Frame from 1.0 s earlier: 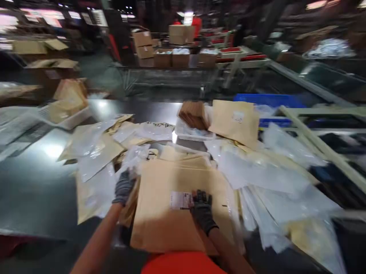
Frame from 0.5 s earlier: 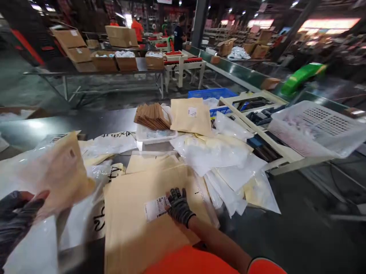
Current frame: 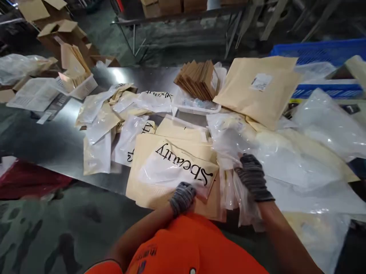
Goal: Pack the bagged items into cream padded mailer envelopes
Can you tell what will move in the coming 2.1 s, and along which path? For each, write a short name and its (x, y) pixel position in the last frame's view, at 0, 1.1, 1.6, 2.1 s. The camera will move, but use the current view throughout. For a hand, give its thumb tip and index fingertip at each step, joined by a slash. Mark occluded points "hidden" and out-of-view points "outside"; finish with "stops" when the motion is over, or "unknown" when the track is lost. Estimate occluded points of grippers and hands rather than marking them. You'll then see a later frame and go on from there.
white and cream Sbeauty plastic bag: (178, 167) hidden (193, 180) (172, 194)
translucent plastic bag with black lettering: (233, 143) (262, 132) (223, 153) (183, 175)
right hand: (233, 164)/(231, 157) (290, 133)/(293, 132) unknown

